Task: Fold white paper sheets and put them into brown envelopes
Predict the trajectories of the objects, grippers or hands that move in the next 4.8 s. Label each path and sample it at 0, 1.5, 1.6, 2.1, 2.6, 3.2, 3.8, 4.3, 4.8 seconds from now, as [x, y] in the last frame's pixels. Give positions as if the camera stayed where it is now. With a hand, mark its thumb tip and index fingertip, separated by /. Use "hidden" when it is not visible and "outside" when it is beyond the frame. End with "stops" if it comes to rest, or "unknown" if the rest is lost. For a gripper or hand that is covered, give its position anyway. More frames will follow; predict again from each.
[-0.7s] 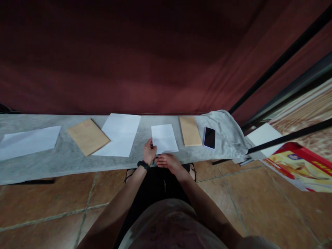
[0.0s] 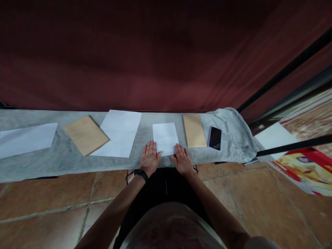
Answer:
folded white paper sheet: [165, 139] [165, 139] [165, 137] [167, 134] [163, 146] stops
right hand: [173, 156]/[175, 146] [173, 130]/[174, 124] [174, 129]/[176, 123] [176, 136]/[174, 131] [176, 161]/[170, 155] stops

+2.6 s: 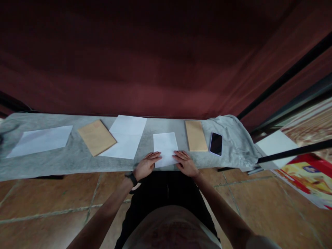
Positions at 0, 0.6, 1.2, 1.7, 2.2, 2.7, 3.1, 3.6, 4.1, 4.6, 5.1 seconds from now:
left hand: [152, 163]/[163, 157] [171, 145]/[174, 139] [169, 152]/[173, 145] [168, 169]/[173, 158] [162, 168]/[172, 162] [156, 166]/[162, 162] [157, 156]/[159, 155] [157, 149]/[157, 152] [157, 146]/[156, 149] [157, 144]/[156, 147] [157, 144]/[156, 146]
right hand: [178, 164]/[172, 157] [177, 164]/[171, 157] [177, 164]/[172, 156] [177, 164]/[172, 156] [178, 163]/[172, 158] [178, 166]/[173, 164] [178, 157]/[175, 155] [178, 149]/[177, 152] [177, 145]/[177, 147] [176, 144]/[177, 141] [165, 147]/[169, 139]

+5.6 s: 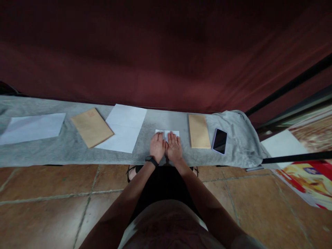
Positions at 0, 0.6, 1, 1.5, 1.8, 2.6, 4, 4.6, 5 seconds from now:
left hand: [164, 139]/[163, 134] [165, 141]/[161, 132] [165, 142]/[159, 132] [159, 142]/[155, 133] [165, 146]/[164, 136] [164, 141]/[162, 132] [159, 141]/[156, 132] [158, 142]/[158, 140] [158, 144]/[156, 136]
right hand: [167, 143]/[169, 134] [171, 141]/[173, 133] [171, 144]/[173, 135] [171, 151]/[175, 141] [173, 151]/[175, 141] [167, 143]/[169, 134] [174, 147]/[172, 140] [179, 136]/[178, 136] [179, 142]/[179, 136]

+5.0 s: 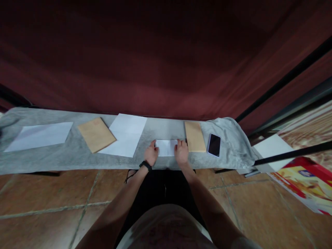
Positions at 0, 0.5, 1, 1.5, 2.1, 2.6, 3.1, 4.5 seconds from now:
left hand: [157, 148]/[156, 141] [166, 148]/[165, 142] [168, 153]/[165, 143] [166, 154]/[165, 144] [163, 151]/[159, 142] [167, 155]/[166, 146] [166, 158]/[167, 149] [165, 150]/[164, 142]
right hand: [176, 146]/[176, 140] [165, 155]/[165, 147] [173, 153]/[174, 145] [166, 150]/[166, 143] [171, 149]/[174, 141] [172, 149]/[175, 141] [168, 157]/[170, 148] [168, 149]/[170, 140]

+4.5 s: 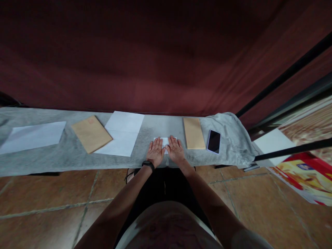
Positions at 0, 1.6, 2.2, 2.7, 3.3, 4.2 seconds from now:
folded white paper sheet: [165, 145] [166, 146] [171, 141] [162, 146] stops
left hand: [164, 149]/[162, 140] [158, 143]/[159, 138] [156, 137]/[157, 138] [156, 146]/[152, 135] [167, 152]/[170, 144] [165, 158]/[167, 149]
right hand: [167, 147]/[168, 138] [174, 159]/[176, 149] [172, 148]/[169, 142] [176, 151]/[176, 145] [170, 149]/[169, 143] [170, 138]/[168, 139]

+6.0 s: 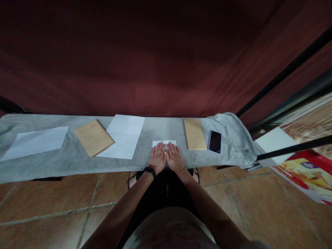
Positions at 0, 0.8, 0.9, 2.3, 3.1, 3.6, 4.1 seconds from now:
left hand: [164, 155]/[165, 145] [168, 146]/[169, 141] [167, 146]/[169, 142] [158, 146]/[155, 135] [166, 157]/[166, 147] [161, 156]/[161, 146] [161, 153]/[157, 144]
right hand: [166, 154]/[166, 146] [175, 152]/[177, 145] [176, 152]/[177, 145] [177, 151]/[177, 146] [167, 155]/[169, 146] [166, 152]/[167, 144] [172, 150]/[175, 142]

